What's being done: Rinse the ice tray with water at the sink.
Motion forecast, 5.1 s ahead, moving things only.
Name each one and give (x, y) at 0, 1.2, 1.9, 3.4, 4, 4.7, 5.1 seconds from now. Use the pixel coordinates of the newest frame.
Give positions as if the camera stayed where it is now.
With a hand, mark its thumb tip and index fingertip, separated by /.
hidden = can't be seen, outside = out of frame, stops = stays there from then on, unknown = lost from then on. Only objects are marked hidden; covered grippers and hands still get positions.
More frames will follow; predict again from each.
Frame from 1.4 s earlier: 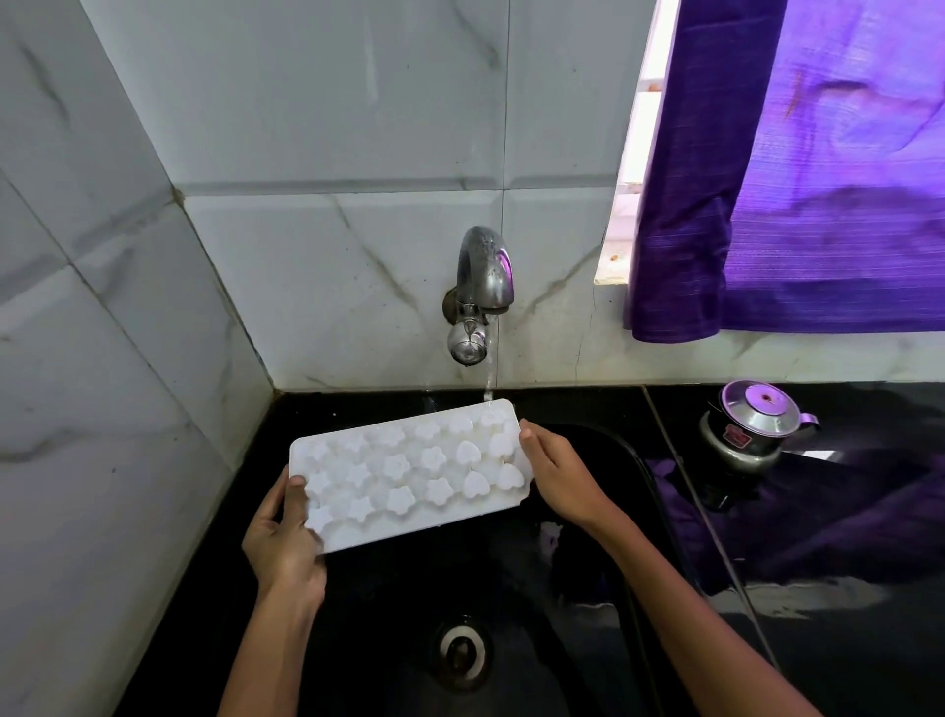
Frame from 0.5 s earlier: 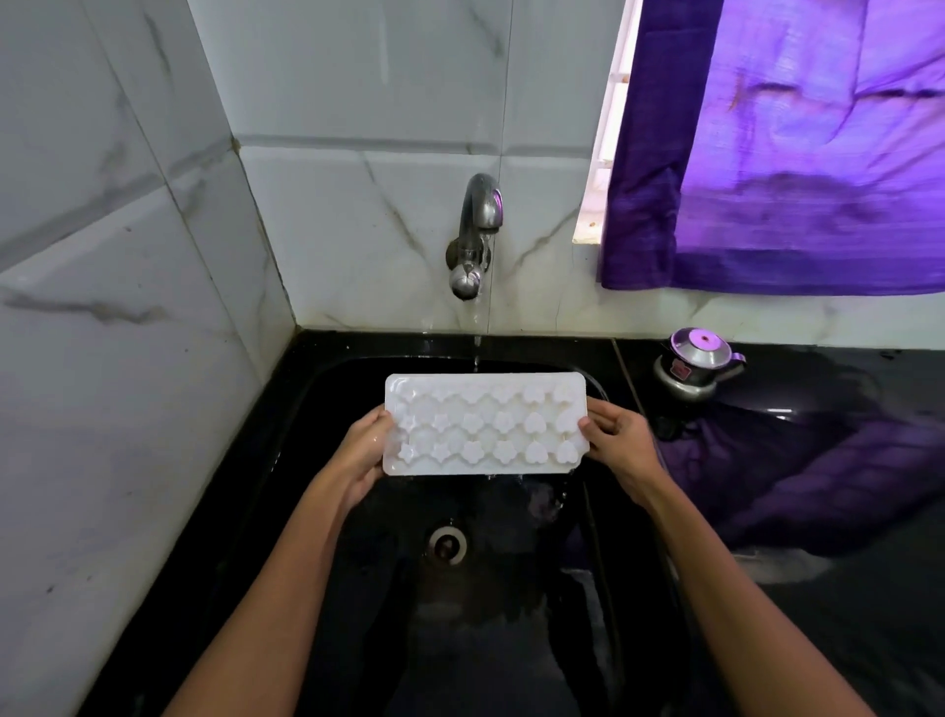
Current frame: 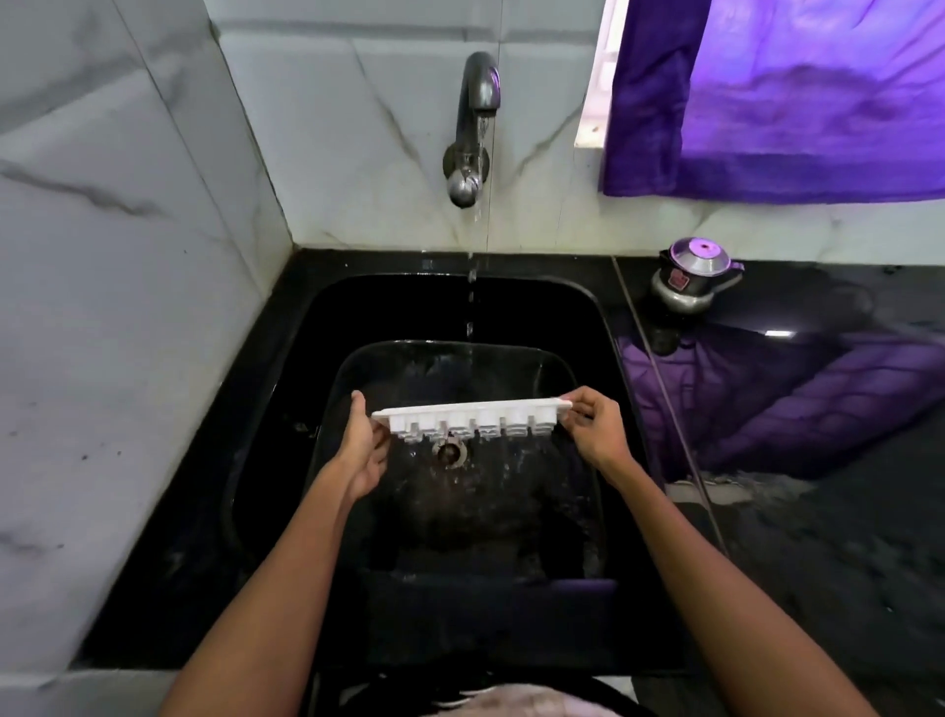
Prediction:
white plastic ice tray: (472, 417) (426, 361) (427, 323) (426, 317) (412, 303) stops
left hand: (362, 393)/(403, 414) (343, 367)/(354, 365) (346, 316)/(351, 315) (350, 316)/(359, 321) stops
right hand: (568, 422)/(560, 413) (521, 334)/(499, 339) (471, 306)/(483, 296) (468, 291)/(481, 277) (468, 284)/(470, 274) (467, 290)/(476, 277) (470, 294)/(479, 283)

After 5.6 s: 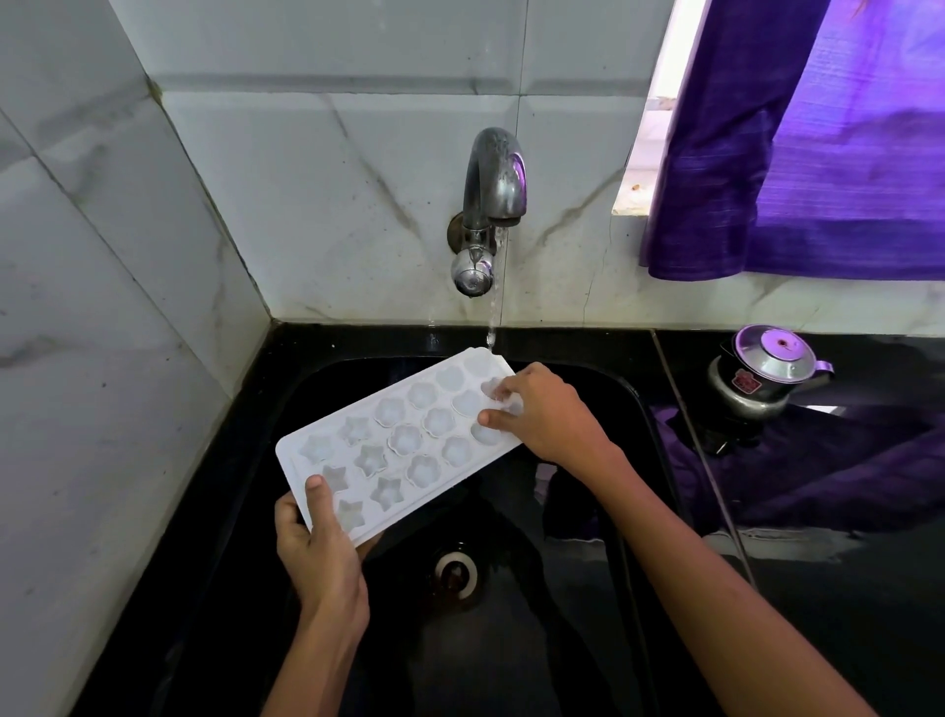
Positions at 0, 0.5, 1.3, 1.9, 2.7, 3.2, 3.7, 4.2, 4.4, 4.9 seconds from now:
white plastic ice tray: (406, 442) (396, 435) (410, 433) (434, 431) (436, 426) (437, 427) (437, 431) (432, 415) stops
left hand: (315, 469)/(325, 473) (306, 469)/(318, 471) (318, 465)/(324, 464) (324, 438)/(336, 433) (329, 423)/(345, 424) (329, 422)/(345, 423) (334, 427)/(352, 426) (327, 416)/(340, 417) stops
right hand: (476, 411)/(491, 388) (482, 440)/(487, 407) (491, 438)/(503, 400) (505, 461)/(537, 413) (490, 386)/(486, 373) (503, 403)/(493, 373) (500, 401)/(498, 381) (490, 417)/(485, 400) (489, 411)/(481, 395) (506, 418)/(495, 386)

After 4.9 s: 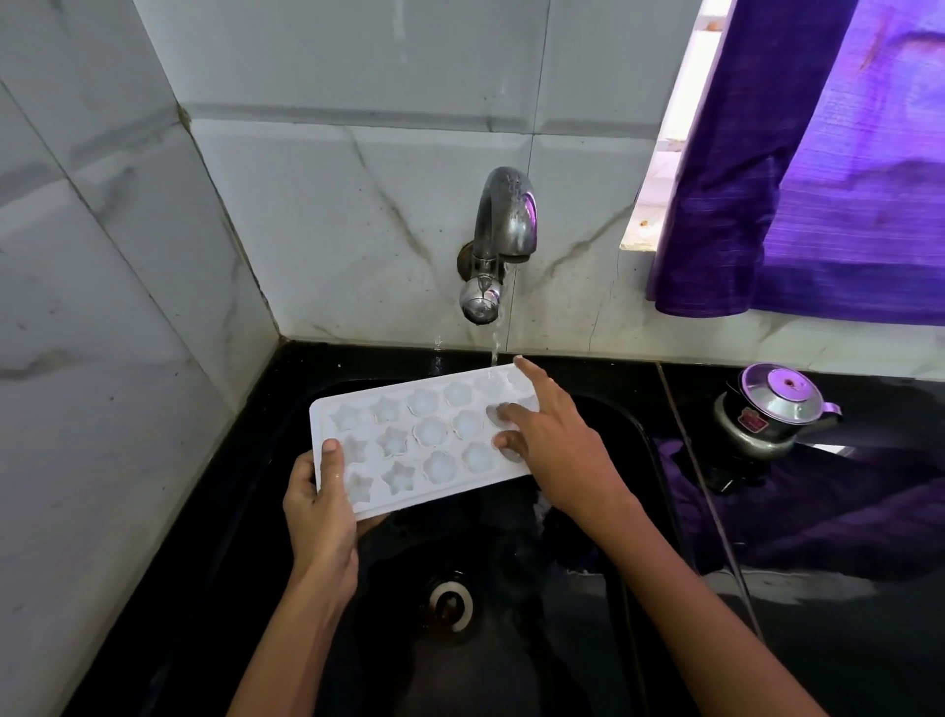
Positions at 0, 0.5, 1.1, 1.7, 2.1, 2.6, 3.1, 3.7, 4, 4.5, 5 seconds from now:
white plastic ice tray: (434, 439) (436, 438) (427, 418) (429, 414) (429, 416) (451, 426) (476, 439) (473, 442) (472, 441) (469, 425) (468, 417)
left hand: (334, 437)/(347, 440) (336, 440)/(349, 441) (328, 419)/(337, 425) (336, 417)/(348, 422) (333, 421)/(341, 423) (354, 422)/(365, 424) (379, 424)/(391, 424) (378, 423)/(396, 428) (375, 424)/(392, 426) (373, 412)/(389, 418) (374, 402)/(387, 406)
right hand: (509, 446)/(499, 413) (503, 437)/(491, 410) (494, 454)/(490, 420) (506, 446)/(501, 415) (506, 446)/(501, 424) (522, 466)/(520, 434) (490, 416)/(494, 398) (490, 423)/(496, 413) (491, 423)/(491, 419) (487, 401)/(503, 393) (487, 430)/(496, 415)

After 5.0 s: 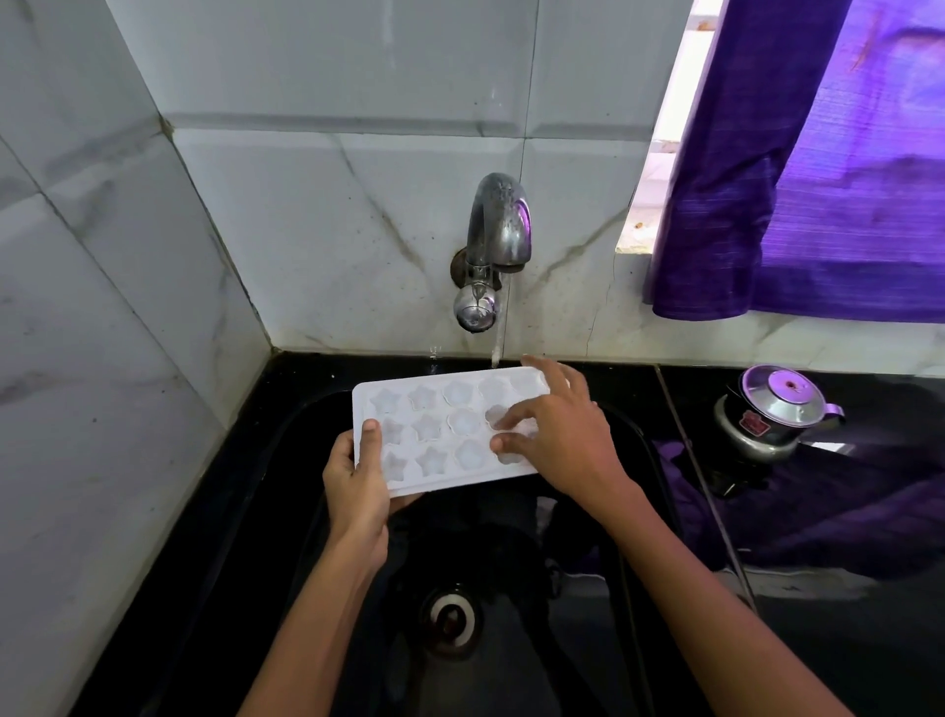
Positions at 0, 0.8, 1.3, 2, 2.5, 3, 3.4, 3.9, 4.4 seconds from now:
white plastic ice tray: (465, 429) (463, 430) (461, 413) (480, 423) (504, 439) (503, 453) (497, 447) (501, 426) (502, 431)
left hand: (368, 416)/(382, 420) (366, 414)/(378, 419) (364, 401)/(376, 408) (383, 407)/(395, 410) (401, 417)/(415, 423) (402, 430)/(415, 434) (398, 425)/(410, 429) (392, 414)/(403, 413) (401, 415)/(410, 416)
right hand: (485, 441)/(494, 425) (481, 437)/(494, 429) (486, 467)/(492, 441) (500, 484)/(507, 461) (472, 423)/(484, 413) (476, 434)/(486, 427) (470, 429)/(487, 420) (455, 449)/(474, 431) (467, 457)/(483, 433)

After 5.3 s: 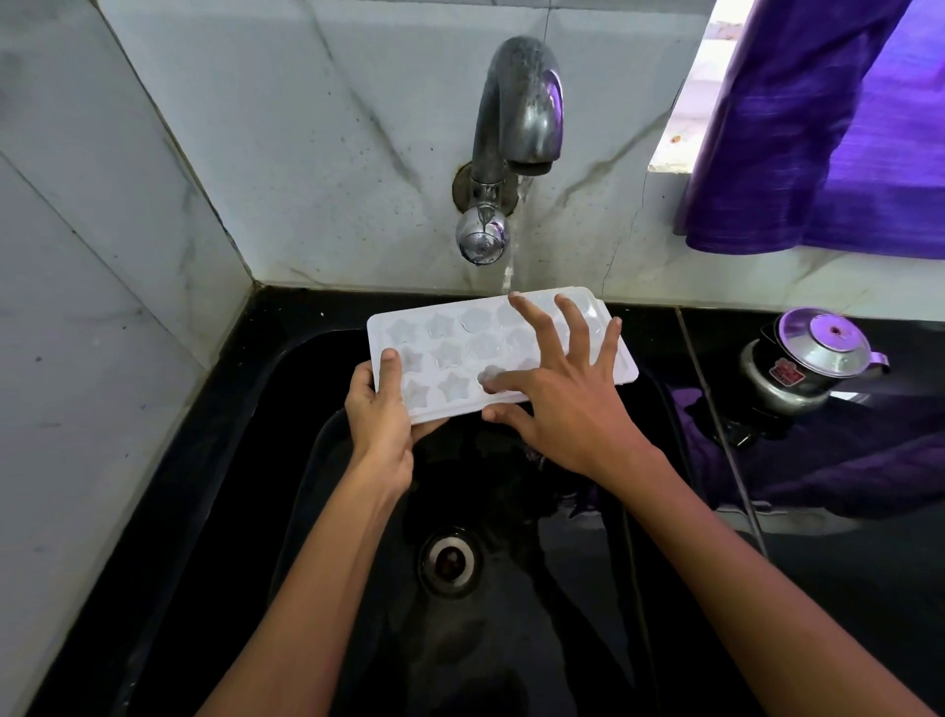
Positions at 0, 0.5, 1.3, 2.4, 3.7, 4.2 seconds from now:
white plastic ice tray: (499, 355) (506, 363) (511, 371) (549, 416) (549, 385) (546, 381)
left hand: (390, 348)/(400, 352) (402, 359)/(411, 362) (407, 357)/(420, 363) (443, 386)/(458, 393) (440, 363)/(455, 369) (440, 361)/(451, 365)
right hand: (481, 411)/(481, 385) (485, 422)/(494, 393) (490, 441)/(504, 409) (473, 392)/(489, 377) (472, 402)/(492, 385) (473, 402)/(492, 379)

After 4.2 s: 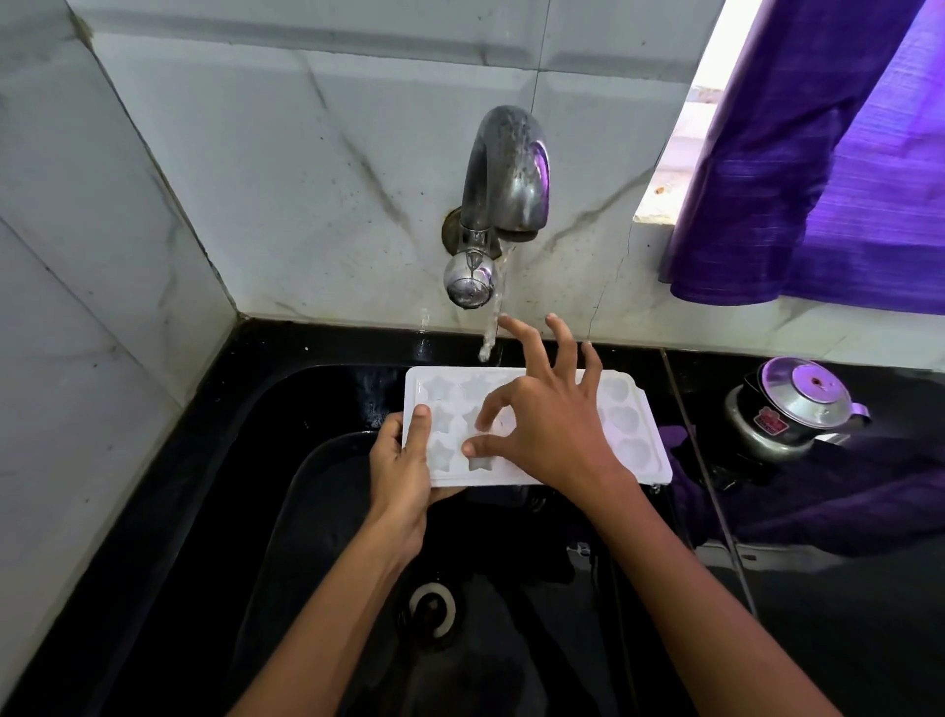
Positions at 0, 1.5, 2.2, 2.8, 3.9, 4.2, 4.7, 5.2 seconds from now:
white plastic ice tray: (532, 427) (533, 428) (561, 479) (565, 465) (559, 437) (566, 443) (559, 439) (551, 426)
left hand: (424, 404)/(435, 406) (426, 406)/(442, 415) (444, 446)/(464, 468) (445, 428)/(468, 449) (432, 411)/(462, 428) (442, 411)/(472, 433) (440, 413)/(469, 429) (434, 407)/(458, 420)
right hand: (456, 449)/(477, 423) (461, 497)/(475, 463) (436, 454)/(448, 432) (437, 442)/(460, 418) (432, 442)/(441, 427) (444, 464)/(467, 433) (444, 459)/(457, 436) (439, 479)/(446, 461)

